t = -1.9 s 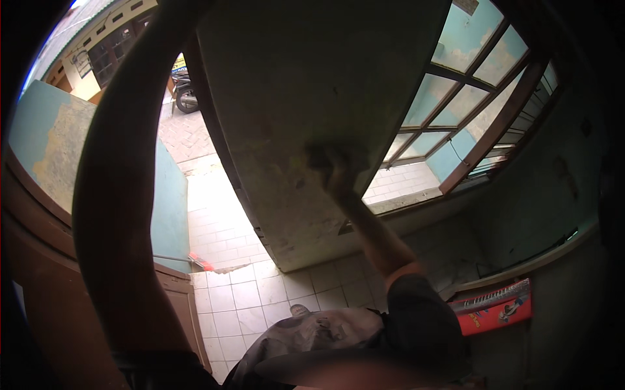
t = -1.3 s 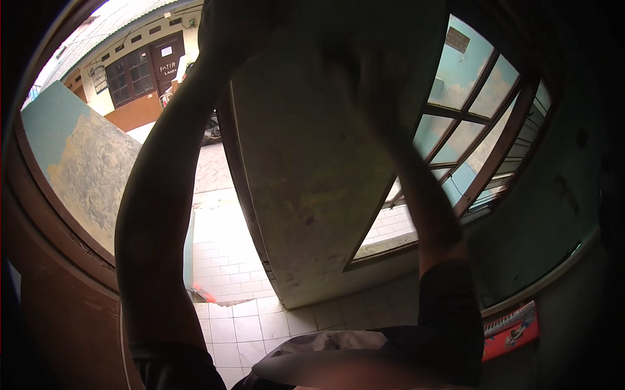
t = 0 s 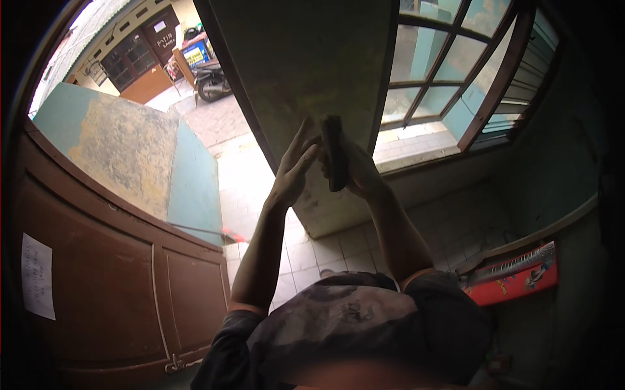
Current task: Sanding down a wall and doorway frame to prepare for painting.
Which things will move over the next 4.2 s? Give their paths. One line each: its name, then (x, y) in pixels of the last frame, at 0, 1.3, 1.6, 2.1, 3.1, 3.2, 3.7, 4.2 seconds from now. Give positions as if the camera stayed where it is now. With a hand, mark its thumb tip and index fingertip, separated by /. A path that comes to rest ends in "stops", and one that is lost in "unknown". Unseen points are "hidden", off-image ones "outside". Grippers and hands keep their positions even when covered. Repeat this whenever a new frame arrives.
worn dark sandpaper sheet: (334, 152) (404, 152) (419, 180) (464, 240) (454, 279) (454, 275) (456, 268) (473, 270)
left hand: (317, 148)/(307, 120) (385, 160)/(383, 144) (402, 182)/(403, 177) (442, 244)/(443, 245) (445, 278)/(442, 277) (444, 274)/(442, 272) (451, 258)/(450, 255) (445, 258)/(442, 252)
right hand: (344, 135)/(323, 138) (409, 171)/(399, 166) (410, 199)/(411, 199) (445, 256)/(445, 260) (448, 284)/(447, 286) (447, 281)/(447, 283) (448, 274)/(450, 273) (470, 277)/(469, 274)

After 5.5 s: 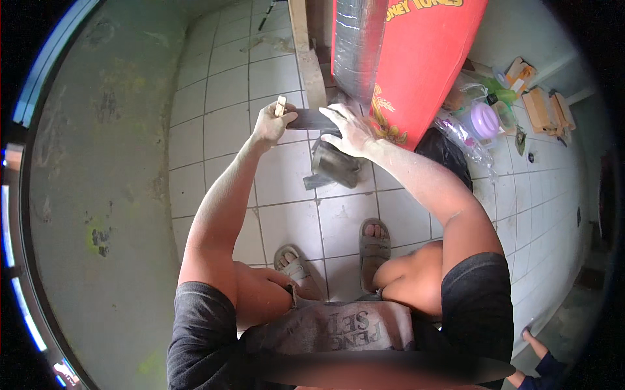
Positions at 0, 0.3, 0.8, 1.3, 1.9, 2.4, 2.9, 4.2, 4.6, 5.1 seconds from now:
worn dark sandpaper sheet: (335, 166) (335, 166) (335, 166) (317, 205) (323, 136) (335, 127) (347, 129) (347, 129) (342, 126) (344, 119)
small wooden sanding block: (280, 107) (262, 116) (274, 112) (255, 132) (259, 133) (277, 131) (281, 128) (279, 140) (263, 150) (262, 151)
folded dark sandpaper sheet: (311, 119) (302, 102) (298, 110) (275, 133) (277, 135) (298, 130) (304, 121) (300, 145) (280, 158) (279, 161)
left hand: (293, 115)/(294, 112) (292, 107)/(282, 98) (295, 112)/(285, 114) (270, 133)/(264, 134) (271, 137)/(264, 138) (294, 131)/(289, 130) (302, 121)/(297, 121) (296, 141)/(293, 138) (279, 153)/(275, 150) (277, 157)/(271, 151)
right hand: (325, 133)/(324, 109) (311, 118)/(316, 104) (306, 129)/(316, 116) (347, 236)/(328, 215) (331, 144)/(332, 140) (331, 138)/(335, 135) (306, 132)/(320, 139) (310, 159)/(313, 141) (351, 159)/(346, 139) (348, 150)/(344, 139)

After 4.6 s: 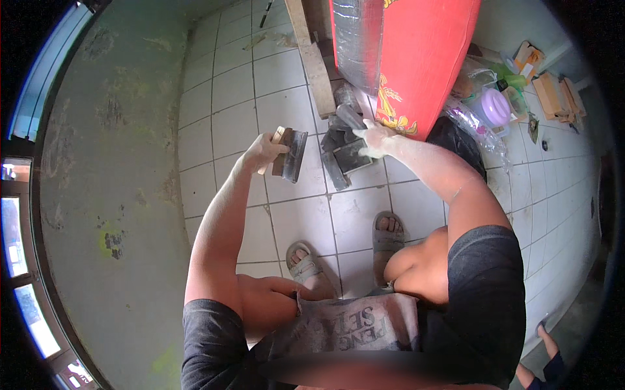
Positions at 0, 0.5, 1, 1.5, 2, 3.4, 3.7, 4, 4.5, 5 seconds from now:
small wooden sanding block: (272, 146) (272, 147) (265, 158) (310, 135) (296, 113) hidden hidden hidden hidden (596, 227)
folded dark sandpaper sheet: (290, 154) (289, 156) (283, 166) (330, 138) (353, 136) hidden hidden hidden hidden hidden
left hand: (288, 149)/(285, 146) (287, 153)/(281, 147) (280, 162)/(275, 157) (325, 134)/(320, 135) (308, 113)/(297, 119) (576, 100)/(561, 104) (541, 125)/(541, 104) (569, 148)/(556, 149) (593, 155)/(585, 159) (591, 187)/(587, 194)
right hand: (362, 152)/(356, 131) (358, 143)/(354, 132) (342, 151)/(334, 147) (363, 140)/(360, 130) (368, 160)/(362, 153) (539, 345)/(537, 339) (520, 364)/(513, 358) (535, 363)/(528, 362) (594, 251)/(592, 249) (594, 135)/(592, 137)

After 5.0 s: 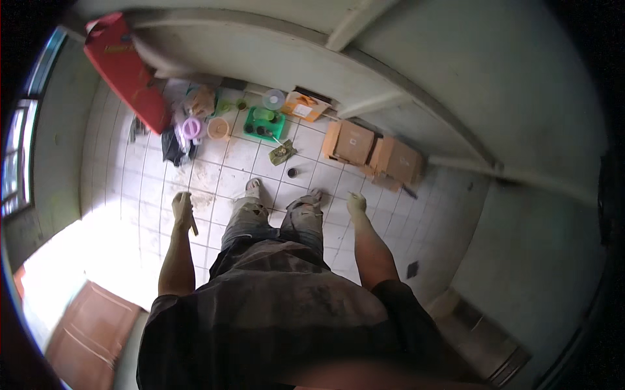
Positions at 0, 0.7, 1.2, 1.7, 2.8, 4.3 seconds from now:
small wooden sanding block: (192, 222) (334, 314) (316, 254) (297, 190) (238, 254) hidden
flat orange cardboard sandpaper box: (306, 105) (301, 107) (316, 118) (309, 158) (212, 254) (218, 265)
left hand: (186, 193)/(191, 196) (312, 298)/(314, 296) (297, 221)/(296, 217) (268, 173)/(273, 165) (190, 270)/(200, 233) (190, 279)/(194, 247)
right hand: (346, 192)/(349, 193) (321, 113)/(322, 106) (333, 118)/(335, 119) (363, 173)/(358, 164) (270, 308)/(252, 289) (267, 307)/(252, 294)

